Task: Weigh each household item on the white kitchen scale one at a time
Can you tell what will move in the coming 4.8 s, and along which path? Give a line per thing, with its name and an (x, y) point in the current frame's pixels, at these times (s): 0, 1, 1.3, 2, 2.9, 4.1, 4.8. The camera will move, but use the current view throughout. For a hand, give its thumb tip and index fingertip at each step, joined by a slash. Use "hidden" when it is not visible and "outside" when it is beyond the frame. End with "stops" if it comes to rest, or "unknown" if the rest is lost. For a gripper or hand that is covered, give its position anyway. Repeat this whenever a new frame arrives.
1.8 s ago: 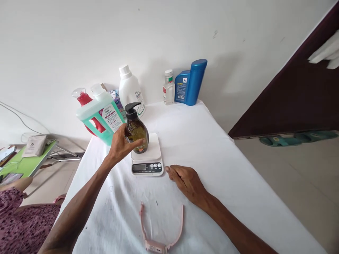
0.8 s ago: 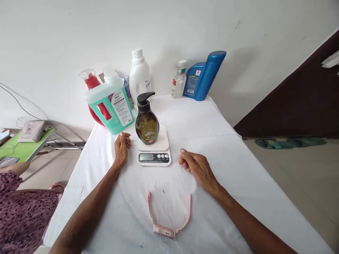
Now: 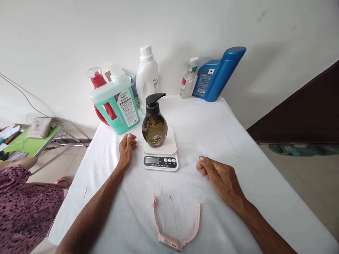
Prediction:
dark olive pump bottle: (155, 127) (105, 132) (98, 130) (96, 125) (100, 125) stops
blue motor oil bottle: (216, 77) (216, 77) (216, 77) (216, 77) hidden (175, 115) (170, 120)
pink smartwatch: (171, 242) (171, 242) (171, 242) (171, 242) hidden (175, 240) (169, 203)
left hand: (129, 133)/(135, 140) (117, 140)/(103, 133) (109, 134)/(97, 133) (112, 130)/(95, 128) (136, 145)/(134, 138) (177, 243)/(171, 232) (171, 212)/(171, 204)
right hand: (200, 156)/(199, 173) (188, 143)/(189, 156) (187, 143)/(189, 155) (189, 140)/(189, 154) unknown

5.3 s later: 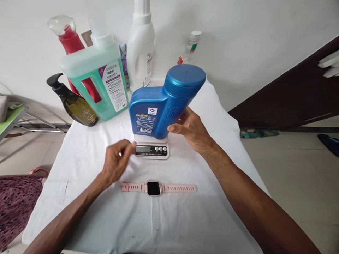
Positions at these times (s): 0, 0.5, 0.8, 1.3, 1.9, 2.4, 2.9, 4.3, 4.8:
blue motor oil bottle: (161, 108) (156, 113) (156, 113) (156, 113) (150, 109) (96, 117) (83, 122) (86, 117) (86, 117)
small clear bottle with white cap: (188, 52) (188, 52) (188, 52) (188, 52) (188, 52) (188, 52) (188, 52) (186, 60) (194, 77)
pink smartwatch: (154, 188) (154, 188) (161, 190) (188, 202) (153, 211) stops
left hand: (136, 142)/(132, 155) (121, 121)/(124, 130) (171, 191)/(164, 184) (177, 201)/(165, 201) (141, 159)/(136, 165) (149, 164)/(142, 165) (145, 159)/(140, 162) (127, 135)/(126, 152) (125, 136)/(124, 153)
right hand: (171, 122)/(167, 107) (190, 97)/(180, 109) (189, 97)/(178, 111) (185, 100)/(176, 113) (151, 108)/(163, 96) (85, 108)/(104, 92) (65, 120)/(82, 106) (176, 67)/(190, 60) (177, 87)/(188, 83)

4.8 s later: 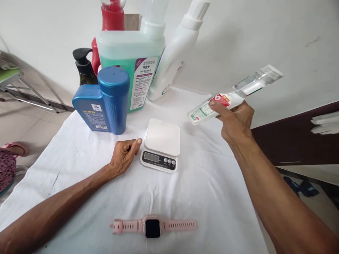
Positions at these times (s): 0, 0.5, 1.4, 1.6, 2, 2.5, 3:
small clear bottle with white cap: (233, 98) (184, 118) stops
left hand: (140, 139)/(133, 156) (138, 141)/(131, 157) (139, 139)/(131, 155) (141, 139)/(131, 155) (143, 139)/(131, 155) (141, 138)/(132, 153) (188, 143)/(173, 104)
right hand: (206, 102)/(218, 101) (163, 127)/(175, 117) (212, 146)/(192, 149) (215, 146)/(191, 150) (214, 145)/(190, 152) (214, 144)/(189, 152) (216, 142)/(191, 151)

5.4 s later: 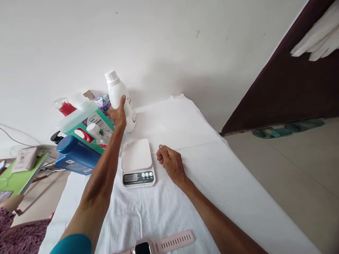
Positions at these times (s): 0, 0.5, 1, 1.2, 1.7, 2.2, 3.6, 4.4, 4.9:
white laundry detergent jug: hidden (127, 97) (118, 126) (119, 130) (118, 127) (120, 125) (120, 125) (127, 117) (156, 90)

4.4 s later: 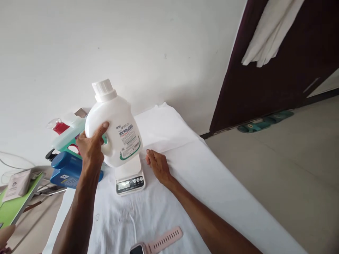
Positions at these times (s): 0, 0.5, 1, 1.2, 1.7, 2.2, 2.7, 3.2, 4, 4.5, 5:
blue motor oil bottle: (69, 171) (69, 171) (69, 171) (69, 171) (69, 171) (69, 171) (69, 171) (76, 174) (100, 152) (112, 145) (111, 146)
white laundry detergent jug: (113, 129) (139, 104) (140, 99) (138, 99) (140, 98) (137, 99) stops
left hand: (107, 121)/(100, 134) (124, 92)/(125, 107) (133, 94)/(130, 102) (144, 111)/(130, 106) (143, 111)/(131, 108) (147, 131)/(137, 122) (63, 176)/(49, 176) (78, 177)/(73, 176) (101, 155)/(94, 153) (113, 151)/(107, 148) (95, 171)/(103, 172)
right hand: (148, 148)/(148, 163) (150, 148)/(148, 162) (148, 148)/(149, 162) (148, 148)/(148, 163) (146, 149)/(149, 164) (144, 150)/(148, 164) stops

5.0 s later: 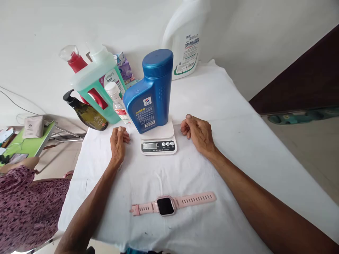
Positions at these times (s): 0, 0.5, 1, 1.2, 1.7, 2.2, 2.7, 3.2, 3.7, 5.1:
blue motor oil bottle: (150, 97) (150, 97) (150, 97) (150, 97) (150, 97) (155, 95) (201, 50) (206, 43) (209, 43) (219, 39)
small clear bottle with white cap: (119, 104) (119, 104) (119, 104) (119, 104) (119, 104) (119, 104) (119, 104) (119, 104) (119, 104) (131, 94)
left hand: (121, 127)/(126, 130) (125, 127)/(129, 134) (128, 128)/(130, 135) (127, 128)/(130, 135) (138, 128)/(128, 118) (156, 109)/(142, 101) (204, 60)/(186, 54) (208, 56)/(191, 52) (202, 64)/(187, 58) (148, 105)/(130, 97)

